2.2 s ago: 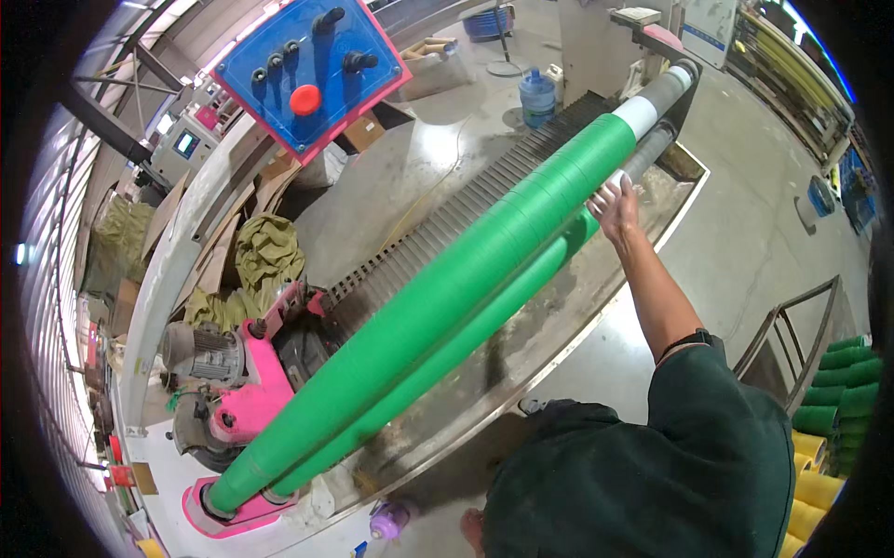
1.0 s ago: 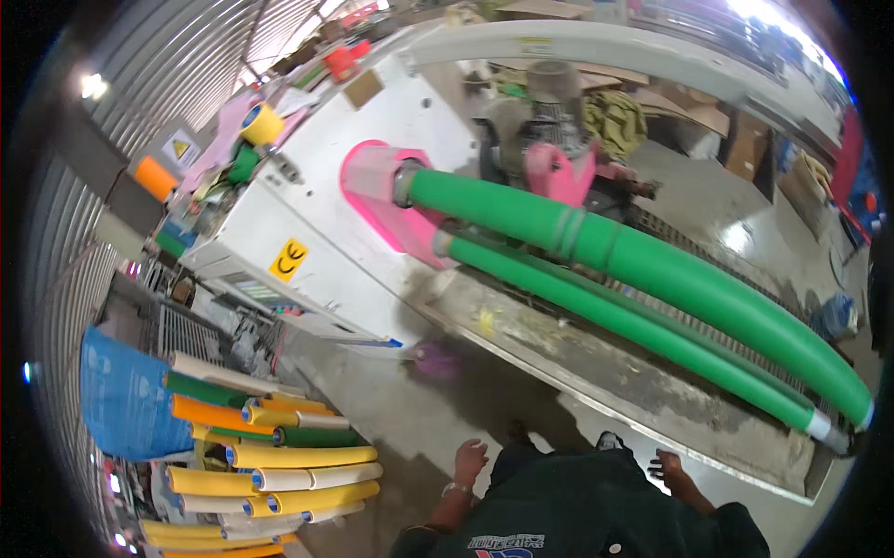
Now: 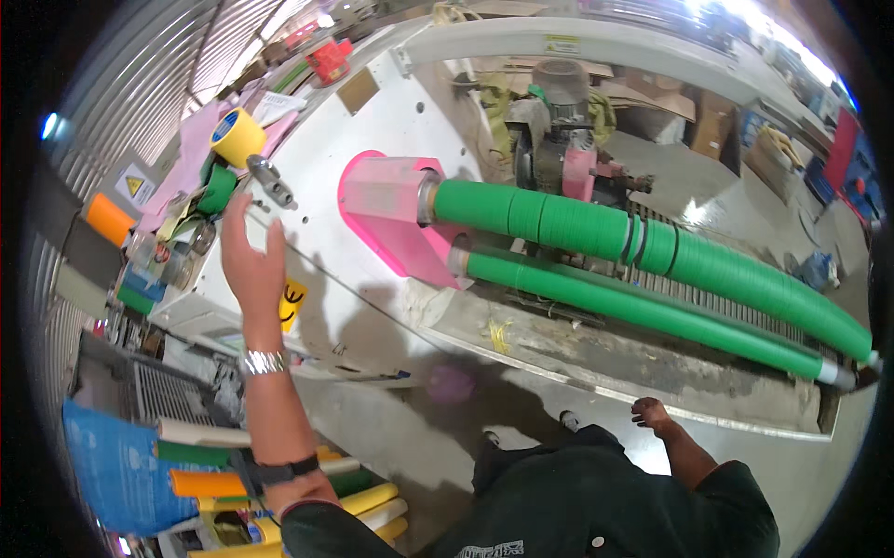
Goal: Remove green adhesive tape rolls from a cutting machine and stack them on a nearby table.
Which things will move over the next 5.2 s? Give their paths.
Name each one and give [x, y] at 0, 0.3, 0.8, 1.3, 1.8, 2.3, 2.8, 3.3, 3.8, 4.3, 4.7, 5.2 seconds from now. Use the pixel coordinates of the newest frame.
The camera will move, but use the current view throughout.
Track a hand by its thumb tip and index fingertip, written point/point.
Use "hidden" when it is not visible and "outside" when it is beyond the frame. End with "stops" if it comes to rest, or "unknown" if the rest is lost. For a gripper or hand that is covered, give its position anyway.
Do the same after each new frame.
row of sliced green tape rolls: [677, 254] [677, 254] [677, 254] [704, 263] [703, 262] [685, 255] [669, 249] [676, 252] stops
left hand: [273, 223]/[249, 196] [275, 127]/[263, 105] [295, 123]/[288, 106] [287, 122]/[282, 117] stops
right hand: [633, 406]/[633, 406] [614, 444]/[617, 437] [699, 368]/[729, 330] [715, 294]/[727, 239] [711, 292]/[723, 237] [645, 271]/[651, 212] [613, 261]/[620, 203] [651, 277]/[655, 215] [683, 283]/[690, 223] stops

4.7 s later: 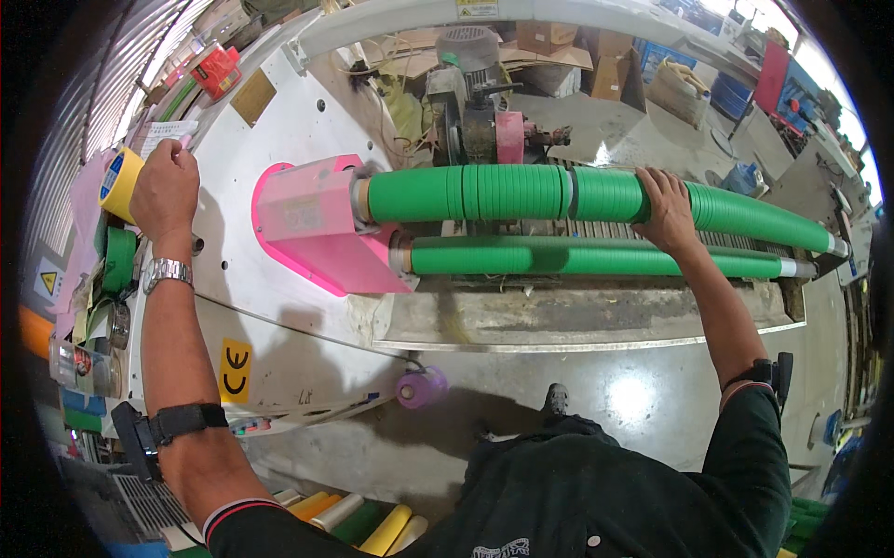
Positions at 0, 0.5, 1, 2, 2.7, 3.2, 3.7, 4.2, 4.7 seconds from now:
row of sliced green tape rolls: [626, 197] [626, 197] [627, 197] [638, 197] [654, 201] [628, 195] stops
right hand: [641, 224]/[641, 169] [641, 224]/[641, 169] [640, 224]/[641, 169] [628, 222]/[633, 172] [637, 224]/[642, 171] [603, 222]/[603, 164] stops

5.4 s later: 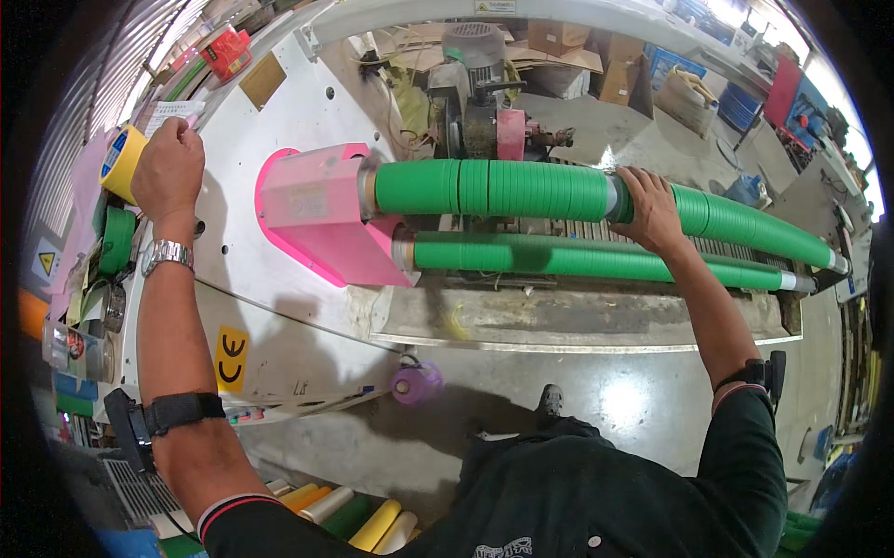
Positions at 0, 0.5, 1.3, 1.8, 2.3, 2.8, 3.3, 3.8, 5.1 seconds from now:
row of sliced green tape rolls: [640, 201] [641, 202] [627, 197] [611, 194] [607, 194] [608, 194] [609, 195] hidden [613, 195]
right hand: [620, 227]/[622, 168] [621, 227]/[622, 169] [603, 226]/[601, 164] [580, 221]/[576, 162] stops

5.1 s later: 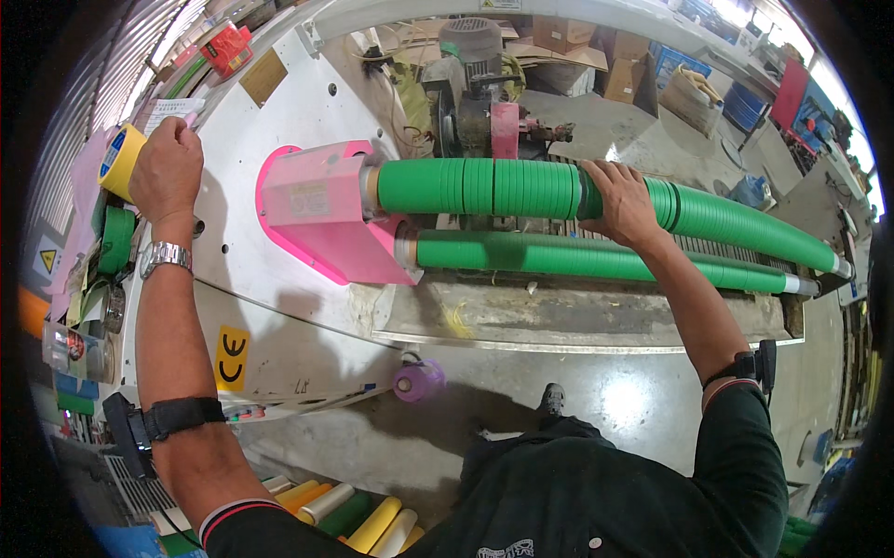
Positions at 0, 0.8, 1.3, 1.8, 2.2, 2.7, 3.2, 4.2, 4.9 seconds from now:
row of sliced green tape rolls: [619, 195] [620, 195] [620, 195] [621, 194] [620, 194] [610, 192] [600, 190] [589, 190] hidden

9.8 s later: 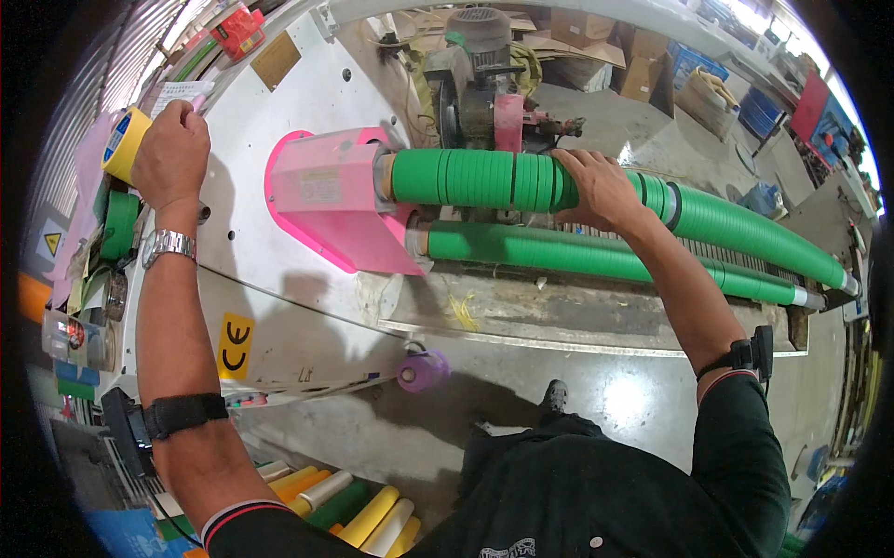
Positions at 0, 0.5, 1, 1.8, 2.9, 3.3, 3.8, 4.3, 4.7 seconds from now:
right hand: [565, 215]/[559, 151] [576, 367]/[567, 328] unknown

